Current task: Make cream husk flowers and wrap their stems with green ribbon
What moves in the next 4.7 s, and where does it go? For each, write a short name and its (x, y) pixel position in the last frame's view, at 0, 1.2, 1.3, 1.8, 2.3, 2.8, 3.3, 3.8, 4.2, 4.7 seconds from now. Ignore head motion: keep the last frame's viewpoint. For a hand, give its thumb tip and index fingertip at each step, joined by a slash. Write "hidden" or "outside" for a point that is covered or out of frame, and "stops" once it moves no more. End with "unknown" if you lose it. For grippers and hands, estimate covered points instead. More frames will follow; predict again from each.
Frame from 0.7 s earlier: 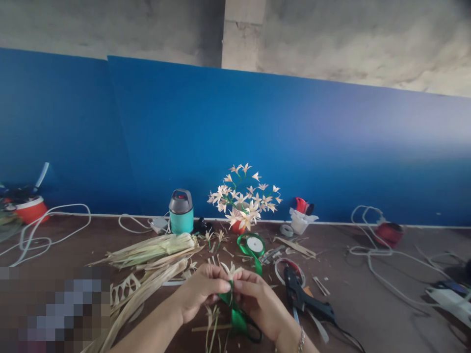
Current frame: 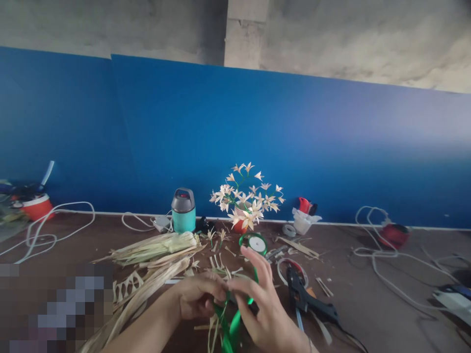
cream husk flower: (223, 279) hidden hidden (232, 277) (230, 262) (230, 262) (231, 261) (228, 263) (223, 261) (229, 261)
green ribbon: (234, 320) (211, 344) (211, 344) (230, 305) (225, 298) (228, 291) (232, 294) (234, 275) (237, 282) (227, 298)
left hand: (223, 298)/(221, 298) (224, 343)/(226, 335) (225, 342)/(227, 336) (233, 306)/(225, 299) (236, 276)/(228, 279) (233, 272)/(230, 281) (233, 274)/(231, 283) (233, 274)/(229, 284) (232, 268)/(229, 279) (235, 270)/(230, 284)
right hand: (248, 297)/(231, 284) (237, 328)/(234, 338) (240, 328)/(235, 338) (245, 301)/(236, 278) (234, 276)/(236, 287) (234, 275)/(237, 282) (236, 273)/(237, 285) (241, 285)/(235, 293) (237, 280)/(232, 286) (236, 280)/(238, 290)

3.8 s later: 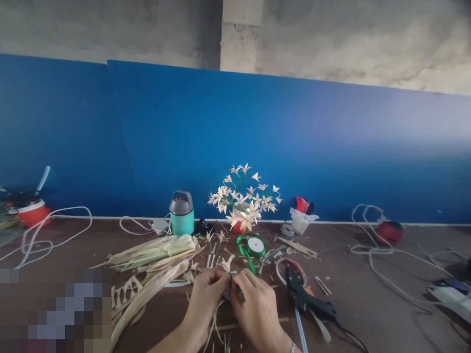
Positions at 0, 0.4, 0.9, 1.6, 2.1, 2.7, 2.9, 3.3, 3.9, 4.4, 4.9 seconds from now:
green ribbon: (233, 277) (236, 283) (226, 299) (228, 301) (228, 308) (226, 312) (226, 313) (221, 307) (220, 305) (218, 308) (232, 306)
left hand: (232, 275)/(229, 285) (231, 269)/(228, 281) (234, 271)/(230, 286) (234, 274)/(230, 280) (234, 281)/(230, 288) (234, 286)/(229, 291) (233, 287)/(232, 293) (232, 285)/(228, 293) (232, 276)/(232, 280) (231, 282)/(235, 278) (229, 285)/(231, 288)
right hand: (240, 286)/(235, 295) (236, 281)/(231, 288) (236, 281)/(237, 291) (236, 279)/(237, 288) (237, 274)/(233, 277) (235, 278)/(234, 286) (234, 280)/(235, 288) (233, 276)/(238, 289) (234, 279)/(232, 261) (234, 277)/(237, 255) (234, 281)/(238, 260)

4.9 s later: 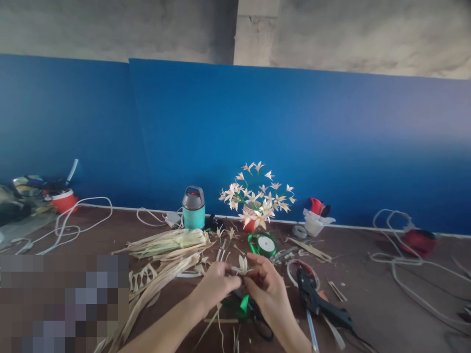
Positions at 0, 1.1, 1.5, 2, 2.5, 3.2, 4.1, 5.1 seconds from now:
green ribbon: (241, 302) (241, 296) (240, 284) (246, 293) (245, 291) (246, 295) (243, 292) (242, 296)
left hand: (239, 281)/(241, 285) (239, 282)/(240, 281) (241, 290)/(238, 287) (239, 284)/(240, 286) (241, 284)/(243, 289) (247, 286)/(243, 287) (242, 283)/(241, 286) (249, 282)/(241, 285)
right hand: (244, 278)/(248, 258) (243, 283)/(246, 265) (245, 282)/(248, 265) (244, 277)/(251, 262) (243, 277)/(241, 280) (246, 281)/(250, 285) (244, 279)/(248, 283) (245, 279)/(245, 279)

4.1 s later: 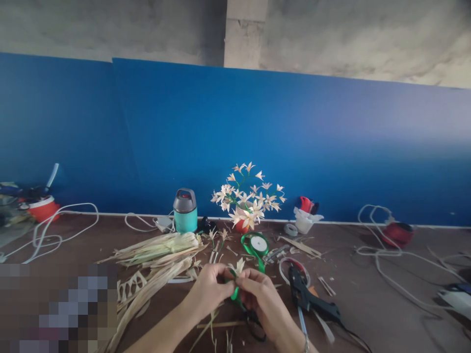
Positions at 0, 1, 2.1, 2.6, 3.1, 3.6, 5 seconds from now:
cream husk flower: (238, 269) (239, 269) (238, 273) (238, 275) (238, 276) (239, 281) (237, 277)
green ribbon: (235, 293) (235, 298) (238, 299) (237, 303) (237, 306) (238, 312) (237, 306)
left hand: (235, 285)/(234, 287) (241, 284)/(234, 286) (236, 288)/(230, 289) (236, 294)/(230, 287) (237, 297)/(231, 294) (237, 306)/(238, 304) (235, 299)/(233, 297)
right hand: (237, 281)/(241, 284) (237, 280)/(237, 280) (237, 281)/(240, 288) (234, 285)/(239, 291) (235, 289)/(238, 293) (239, 295)/(239, 295) (233, 288)/(241, 297)

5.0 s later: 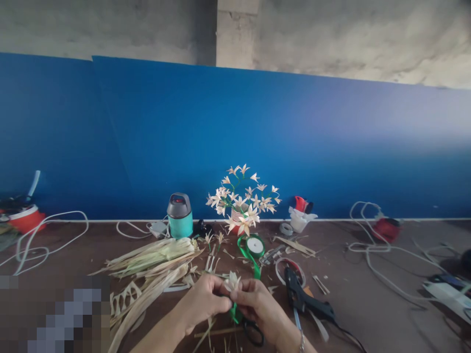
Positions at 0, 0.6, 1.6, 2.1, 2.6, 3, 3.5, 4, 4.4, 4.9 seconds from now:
left hand: (232, 305)/(230, 304) (228, 306)/(228, 299) (233, 300)/(227, 296) (234, 308)/(229, 304) (231, 305)/(229, 305) (230, 300)/(225, 299) (235, 301)/(234, 299) (233, 302)/(230, 304) (233, 298)/(230, 295) (232, 295)/(226, 298)

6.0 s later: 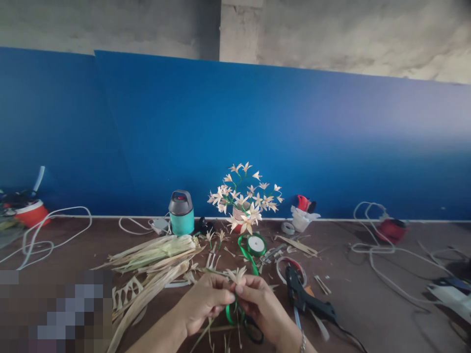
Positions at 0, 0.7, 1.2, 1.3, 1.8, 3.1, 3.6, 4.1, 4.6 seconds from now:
cream husk flower: (236, 277) (237, 277) (237, 278) (236, 274) (233, 272) (230, 275) (228, 275) (233, 284) (221, 257)
green ribbon: (231, 312) (236, 304) (236, 305) (234, 299) (222, 258) (220, 254) (222, 256) (231, 267) (232, 268)
left hand: (236, 298)/(227, 297) (232, 295)/(229, 298) (231, 296)/(231, 296) (230, 290)/(231, 292) (223, 278)/(227, 282) (222, 278)/(226, 285) (223, 276)/(224, 286) (229, 281)/(230, 290) (227, 270)/(223, 280)
right hand: (235, 288)/(240, 296) (230, 287)/(238, 293) (231, 287)/(237, 292) (233, 285)/(235, 283) (240, 284)/(233, 297) (243, 278)/(241, 292) (236, 286)/(240, 291) (244, 277)/(247, 283) (238, 274)/(239, 280)

